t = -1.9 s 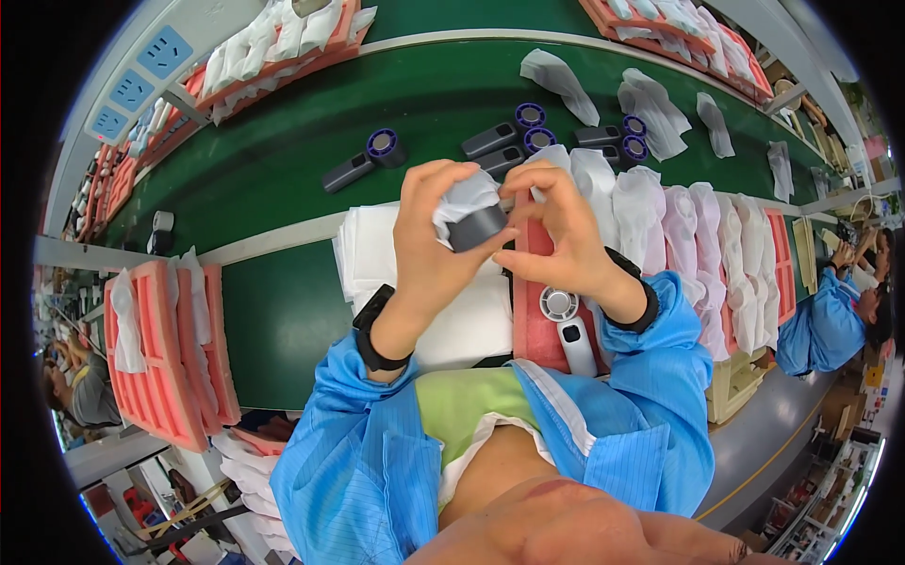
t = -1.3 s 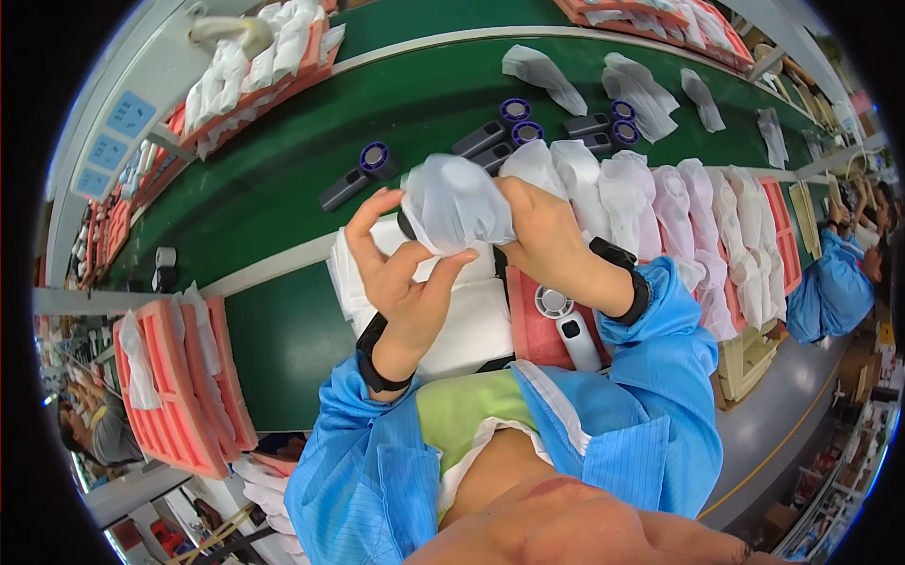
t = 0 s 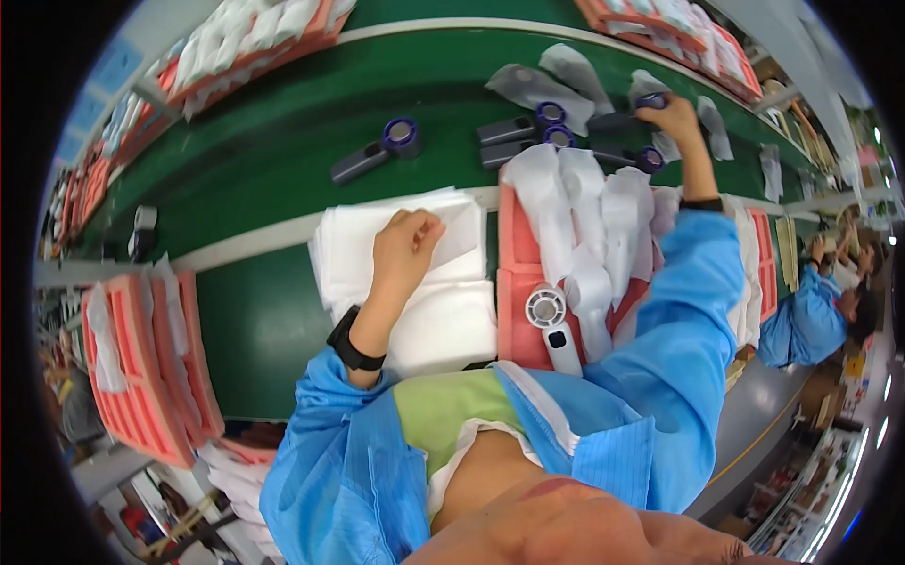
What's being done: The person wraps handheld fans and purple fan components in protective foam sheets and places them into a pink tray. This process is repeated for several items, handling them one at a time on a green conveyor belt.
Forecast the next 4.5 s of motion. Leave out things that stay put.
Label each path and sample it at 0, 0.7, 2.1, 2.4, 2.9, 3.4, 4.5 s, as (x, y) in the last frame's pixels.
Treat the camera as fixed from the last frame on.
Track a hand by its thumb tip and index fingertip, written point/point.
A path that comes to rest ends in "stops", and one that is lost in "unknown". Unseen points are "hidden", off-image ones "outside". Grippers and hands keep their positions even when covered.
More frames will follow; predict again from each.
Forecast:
dark fan with purple ring: (633, 113) (445, 261) (543, 221) (547, 196) (535, 82) (557, 99) (557, 99)
dark fan with purple ring: (632, 158) (632, 158) (632, 158) (632, 158) (632, 158) (674, 170) (497, 239)
white foam sleeve: (450, 233) (339, 258) (530, 211) (532, 190) (539, 82) (557, 99) (557, 99)
white foam sleeve: hidden hidden hidden hidden hidden (453, 229) (441, 178)
left hand: (440, 231)/(434, 229) (430, 210)/(440, 200) (465, 233)/(434, 196) (434, 207)/(412, 188) (461, 242)/(452, 225) (454, 235)/(449, 232) (466, 229)/(466, 220)
right hand: (638, 113)/(651, 102) (479, 258)/(463, 190) (498, 230)/(503, 178) (490, 239)/(502, 189) (495, 108)/(507, 102) (678, 195)/(678, 187) (470, 233)/(453, 165)

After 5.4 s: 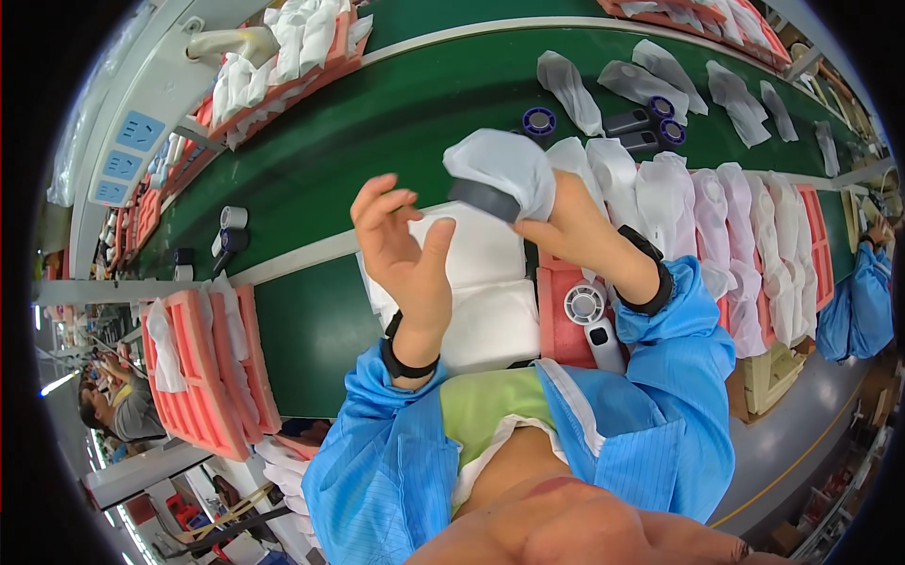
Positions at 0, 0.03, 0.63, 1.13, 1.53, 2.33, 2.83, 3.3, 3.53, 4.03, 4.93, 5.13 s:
dark fan with purple ring: (495, 184) (500, 179) (527, 156) (478, 170) (540, 46) (548, 86) stops
dark fan with purple ring: (641, 116) (641, 116) (641, 116) (641, 116) (641, 116) (661, 112) (605, 127) (495, 225) (500, 225) (472, 204) (449, 226) (454, 187)
white foam sleeve: (502, 167) (508, 162) (557, 151) (478, 168) (540, 46) (548, 86) stops
white foam sleeve: hidden hidden hidden hidden hidden hidden (476, 239) (448, 233) (431, 183) (433, 140) (452, 205) (458, 173)
left hand: (487, 242)/(449, 203) (487, 236)/(447, 202) (435, 210)/(413, 205) (475, 208)/(452, 204) (470, 213)/(453, 204) (505, 250)/(497, 243) (491, 227)/(484, 227) (456, 206)/(458, 210) (442, 203)/(445, 205) (463, 185)/(463, 182) (487, 245)/(464, 201) (447, 221)/(398, 198)
right hand: (515, 238)/(504, 185) (514, 233)/(505, 181) (515, 220)/(511, 195) (498, 212)/(498, 174) (533, 96)/(544, 91) (678, 123)/(676, 100) (626, 129)/(631, 82) (538, 232)/(525, 166) (541, 229)/(543, 161) (503, 209)/(485, 147) (498, 245)/(479, 175) (497, 227)/(482, 175)

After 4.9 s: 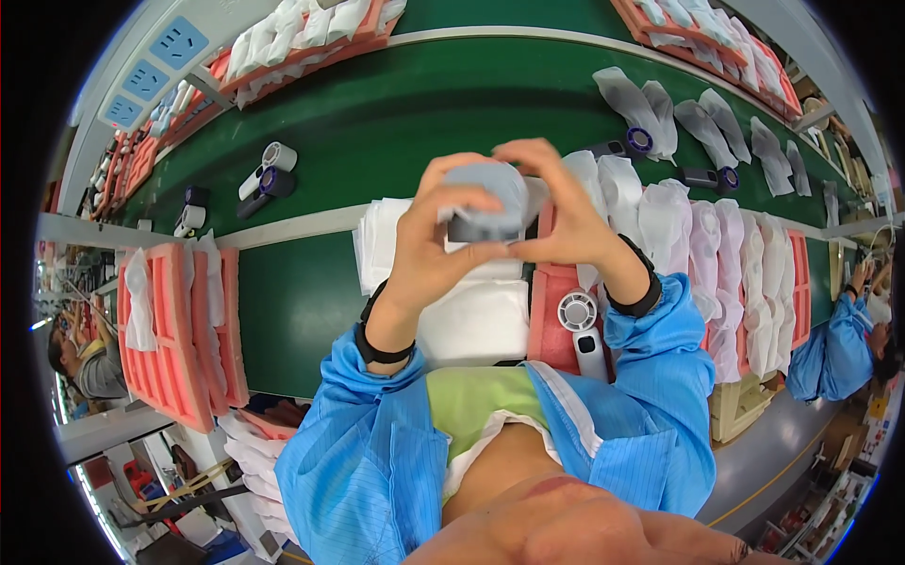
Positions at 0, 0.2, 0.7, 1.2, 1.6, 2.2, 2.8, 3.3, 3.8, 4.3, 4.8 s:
dark fan with purple ring: (486, 209) (484, 175) (474, 177) (597, 108) stops
dark fan with purple ring: (710, 178) (710, 178) (710, 178) (710, 178) (724, 179) (685, 98) (382, 243) (411, 221) (423, 200) (379, 217) (377, 210)
white foam sleeve: (485, 191) (487, 164) (475, 174) (597, 108) stops
white foam sleeve: hidden hidden hidden hidden hidden (458, 231) (422, 237) (383, 193) (396, 177) (365, 193) (397, 201)
left hand: (503, 238)/(492, 190) (470, 207)/(426, 176) (420, 180)/(401, 171) (491, 253)/(482, 241) (492, 248)/(485, 243) (483, 231)/(476, 231) (459, 215)/(458, 217) (446, 196)/(447, 192) (521, 216)/(522, 198) (491, 221)/(481, 171) (500, 230)/(469, 210)
right hand: (511, 241)/(504, 169) (508, 223)/(504, 171) (507, 205)/(513, 172) (619, 106)/(624, 107) (738, 188)/(738, 180) (714, 116)/(722, 99) (514, 224)/(506, 177) (520, 222)/(517, 173) (502, 215)/(503, 159) (501, 239)/(494, 167) (512, 213)/(508, 170)

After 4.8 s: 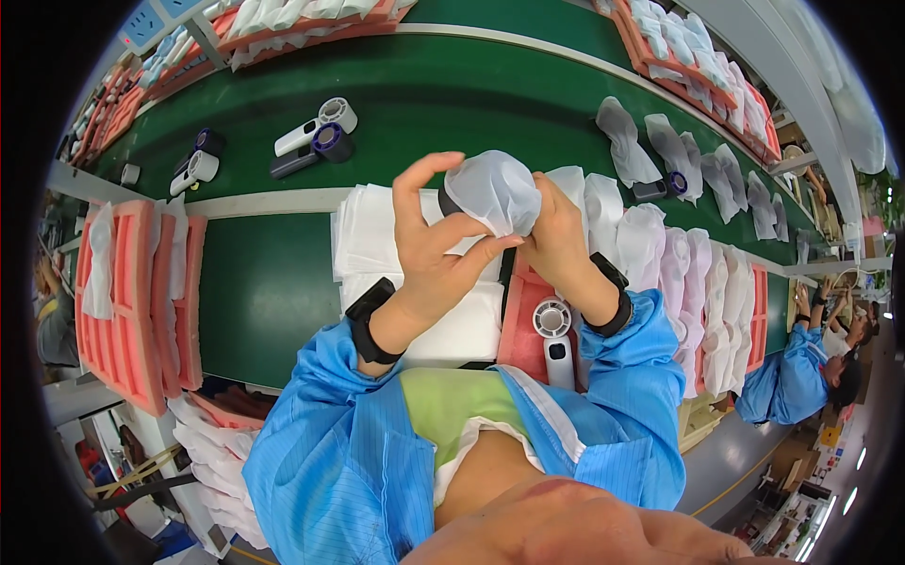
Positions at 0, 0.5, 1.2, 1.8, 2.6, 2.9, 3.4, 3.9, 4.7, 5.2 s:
dark fan with purple ring: (488, 195) (545, 97) (618, 148) stops
dark fan with purple ring: (660, 186) (660, 186) (659, 189) (526, 196) (529, 185) (518, 185) (492, 180) (481, 180) (447, 181) (459, 160)
white foam sleeve: (493, 191) (547, 97) (618, 148) stops
white foam sleeve: hidden hidden hidden (423, 235) (459, 231) (450, 211) (420, 161) (414, 143) (440, 161) (464, 149)
left hand: (510, 233)/(486, 210) (460, 221)/(449, 209) (456, 242)/(451, 240) (448, 220)/(442, 220) (466, 236)/(461, 230) (448, 208)/(448, 212) (417, 170)/(429, 177) (439, 165)/(433, 161) (471, 204)/(460, 156) (472, 203)/(447, 172)
right hand: (509, 218)/(515, 177) (540, 141)/(555, 127) (675, 201)/(679, 180) (561, 210)/(561, 150) (540, 203)/(549, 156) (533, 209)/(542, 159) (501, 211)/(511, 158) (476, 212)/(493, 152) (469, 222)/(480, 157) (477, 203)/(485, 169)

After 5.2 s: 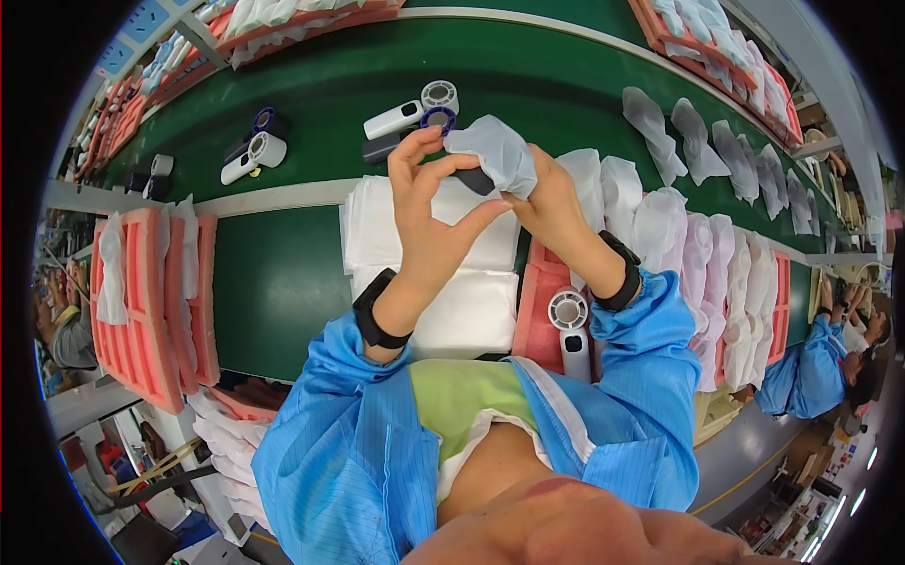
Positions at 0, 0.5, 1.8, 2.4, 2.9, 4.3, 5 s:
dark fan with purple ring: (488, 160) (488, 168) (599, 101) stops
dark fan with purple ring: (407, 136) (407, 136) (407, 136) (425, 139) (474, 167) (406, 167) (442, 148)
white foam sleeve: (495, 151) (491, 161) (597, 101) (587, 103) stops
white foam sleeve: hidden hidden hidden hidden (463, 216) (446, 145) (478, 145)
left hand: (499, 195)/(472, 163) (503, 192)/(484, 180) (500, 221)/(488, 208) (499, 233)/(492, 225) (473, 199)/(469, 200) (486, 192)/(476, 146) (485, 194)/(463, 183)
right hand: (503, 192)/(510, 156) (504, 192)/(519, 161) (595, 116)/(607, 107) (476, 146)/(483, 110) (587, 183)/(597, 121) (488, 207)/(494, 139) (500, 186)/(503, 144)

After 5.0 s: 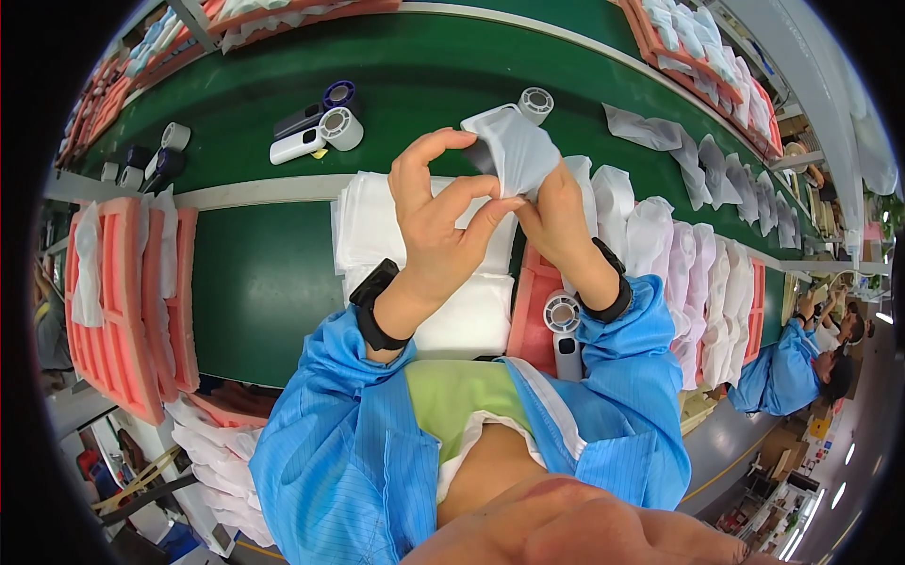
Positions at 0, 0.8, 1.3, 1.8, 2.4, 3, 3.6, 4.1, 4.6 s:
dark fan with purple ring: (506, 153) (580, 102) (596, 116) (624, 142) stops
white handheld fan: (523, 107) (523, 107) (545, 118) (496, 171) (492, 173) (476, 191) (471, 157) (433, 197) (237, 302)
white foam sleeve: (515, 150) (580, 99) (596, 114) (624, 142) stops
white foam sleeve: hidden hidden (471, 205) (438, 177) (457, 136) (459, 171) (472, 154) (463, 169) (279, 251)
left hand: (508, 198)/(491, 186) (491, 230)/(484, 224) (469, 191)/(465, 191) (429, 171)/(428, 172) (473, 167)/(478, 169) (483, 212)/(482, 168) (485, 200)/(457, 175) (433, 184)/(441, 162) (332, 268)/(318, 212)
right hand: (511, 190)/(520, 149) (557, 120)/(562, 92) (574, 120)/(576, 89) (530, 181)/(551, 130) (496, 187)/(497, 126) (480, 212)/(495, 145) (501, 189)/(505, 150) (486, 233)/(468, 195) (470, 267)/(438, 225)

